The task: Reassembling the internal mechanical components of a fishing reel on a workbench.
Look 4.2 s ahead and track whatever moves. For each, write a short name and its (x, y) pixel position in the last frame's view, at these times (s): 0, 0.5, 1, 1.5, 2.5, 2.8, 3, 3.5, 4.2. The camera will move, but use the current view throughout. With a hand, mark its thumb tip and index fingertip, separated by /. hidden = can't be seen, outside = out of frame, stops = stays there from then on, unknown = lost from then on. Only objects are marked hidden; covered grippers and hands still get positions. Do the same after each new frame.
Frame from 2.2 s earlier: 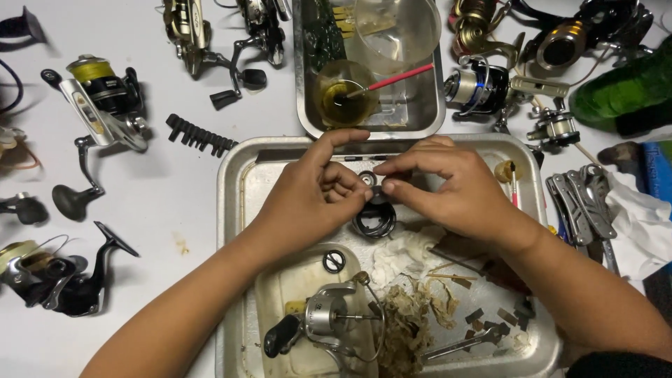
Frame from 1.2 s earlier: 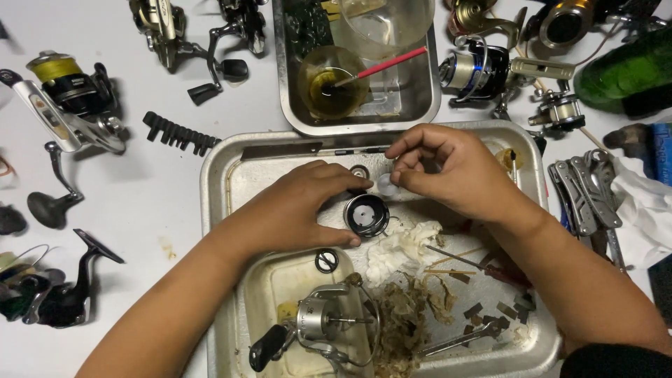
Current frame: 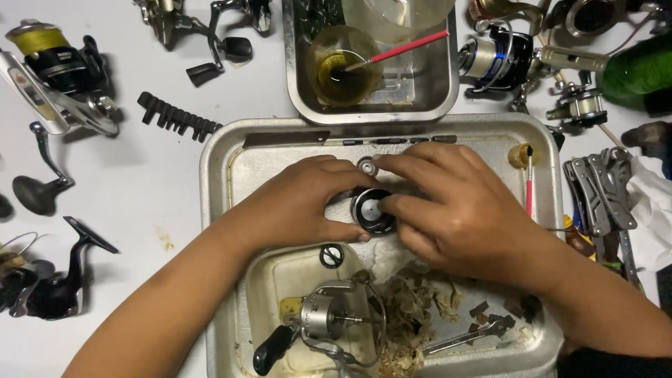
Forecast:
crumpled white tissue: (386, 257) (386, 257) (386, 257) (386, 257) (386, 257) (421, 263) (418, 291) (411, 259) (411, 259)
right hand: (400, 220)/(390, 201) (385, 237)/(376, 220) (385, 235)/(379, 219) (413, 195)/(403, 172) (441, 201)/(437, 190) (437, 262)/(443, 259) (429, 314)/(435, 306) (470, 179)/(469, 158) (453, 186)/(459, 166)

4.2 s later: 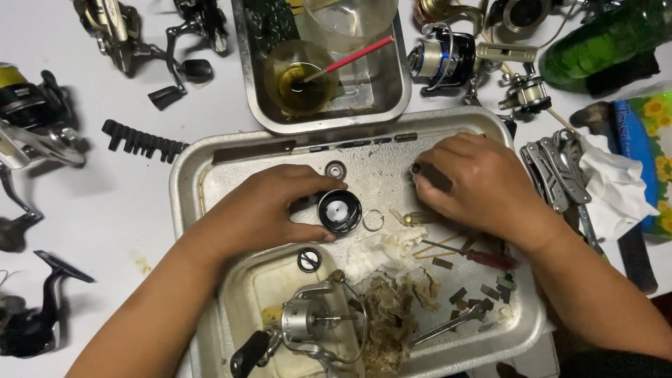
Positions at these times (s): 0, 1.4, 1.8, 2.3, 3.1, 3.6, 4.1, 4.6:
round cupped metal washer: (335, 170) (335, 170) (336, 174) (337, 158) (344, 156) (344, 160) (345, 164) (347, 169)
small metal nut: (416, 168) (357, 158) (355, 158) (366, 150) (365, 149) (347, 160) (348, 164) (346, 169)
left hand: (333, 242)/(345, 188) (316, 183)/(331, 160) (328, 188)/(341, 164) (332, 178)/(339, 140) (336, 179)/(340, 139) (340, 187)/(344, 142) (341, 192)/(346, 152) (338, 194)/(344, 154)
right hand: (414, 180)/(419, 161) (365, 168)/(358, 154) (362, 163)/(354, 150) (375, 157)/(365, 141) (368, 161)/(363, 136) (351, 161)/(346, 150) (353, 170)/(352, 162) (354, 177)/(352, 157)

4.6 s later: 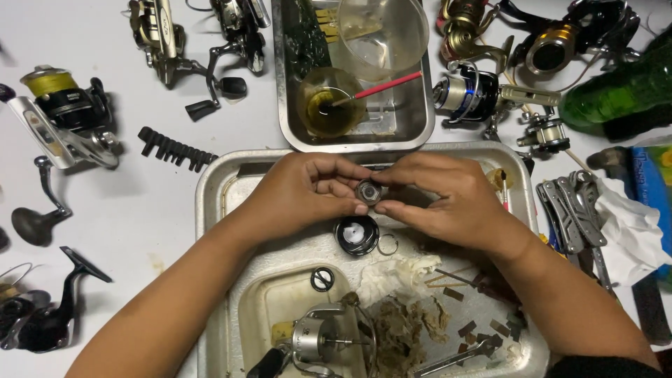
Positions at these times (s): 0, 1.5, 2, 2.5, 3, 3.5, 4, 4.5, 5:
left hand: (360, 216)/(367, 177) (366, 206)/(370, 168) (367, 214)/(375, 178) (372, 217)/(379, 182) (375, 213)/(379, 186) (378, 211)/(380, 178) (380, 214)/(379, 182) (384, 209)/(374, 179) (379, 209)/(375, 170)
right hand: (377, 202)/(377, 182) (393, 186)/(378, 153) (374, 198)/(367, 165) (373, 199)/(368, 169) (373, 200)/(368, 168) (376, 199)/(377, 163) (370, 201)/(371, 154) (371, 195)/(373, 147) (400, 165)/(387, 150)

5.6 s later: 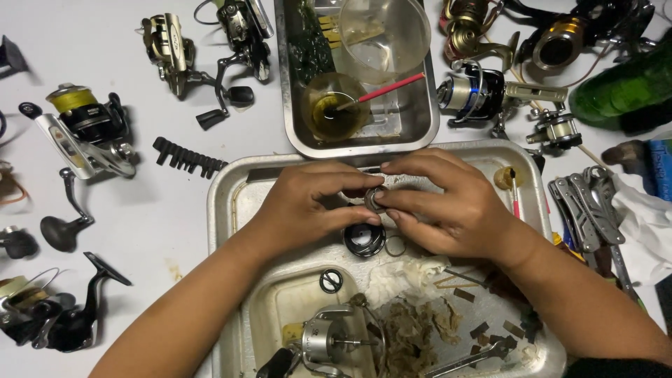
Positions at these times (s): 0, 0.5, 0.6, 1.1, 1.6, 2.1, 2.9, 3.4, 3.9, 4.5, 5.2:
right hand: (388, 209)/(379, 204) (379, 208)/(375, 199) (382, 208)/(376, 196) (380, 203)/(386, 167) (381, 201)/(386, 178) (379, 202)/(383, 187) (380, 205)/(378, 197) stops

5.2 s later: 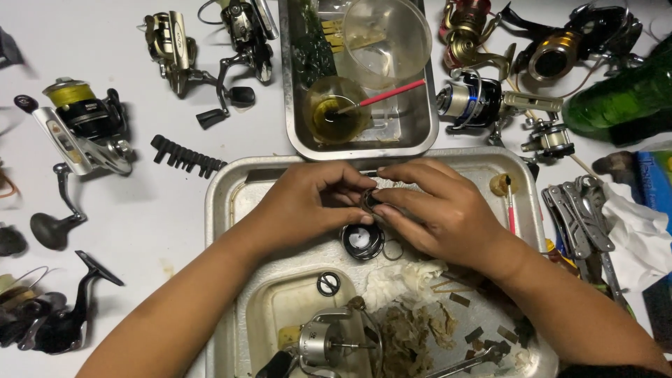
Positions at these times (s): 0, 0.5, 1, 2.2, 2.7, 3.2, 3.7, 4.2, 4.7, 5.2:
round cupped metal washer: (371, 201) (371, 199) (371, 200) (370, 190) (370, 188) (369, 181) (363, 175) (362, 176) stops
small metal nut: hidden hidden hidden (374, 188) (391, 185) (390, 178) (384, 177) (384, 176) (382, 178) (369, 185)
left hand: (371, 224)/(375, 189) (367, 222)/(374, 185) (366, 222)/(375, 183) (363, 206)/(375, 173) (362, 202)/(371, 169) (356, 196)/(363, 157) (353, 189)/(360, 156) (352, 188)/(360, 158) (352, 189)/(361, 158) (361, 198)/(362, 163)
right hand: (379, 204)/(377, 198) (378, 205)/(377, 198) (375, 211)/(375, 199) (379, 196)/(381, 194) (404, 175)/(393, 179) (398, 172)/(385, 170) (394, 172)/(382, 173) (395, 171)/(382, 172) (390, 173)/(380, 174) (372, 192)/(363, 193)

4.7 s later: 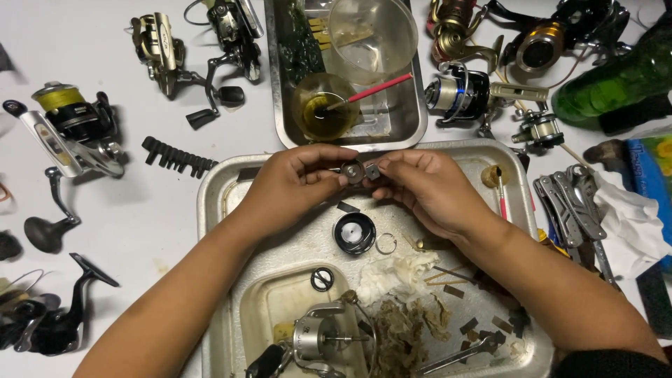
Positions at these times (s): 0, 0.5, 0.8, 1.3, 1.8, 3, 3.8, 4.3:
round cupped metal washer: (353, 171) (348, 171) (350, 173) (346, 166) (365, 192) (357, 196) (360, 190) (360, 187)
small metal nut: (373, 171) (360, 179) (359, 180) (376, 161) (374, 183) (364, 190) (362, 187) (365, 184)
left hand: (343, 183)/(351, 152) (352, 191)/(352, 157) (351, 192)/(352, 158) (335, 169)/(345, 148) (357, 199)/(366, 180) (357, 193)/(365, 184) (354, 190)/(362, 183) (351, 192)/(365, 171)
right hand: (381, 166)/(371, 167) (362, 185)/(354, 186) (369, 178)/(360, 183) (386, 161)/(380, 162) (375, 190)/(379, 186) (367, 193)/(364, 180) (362, 195)/(364, 190) (371, 192)/(372, 182)

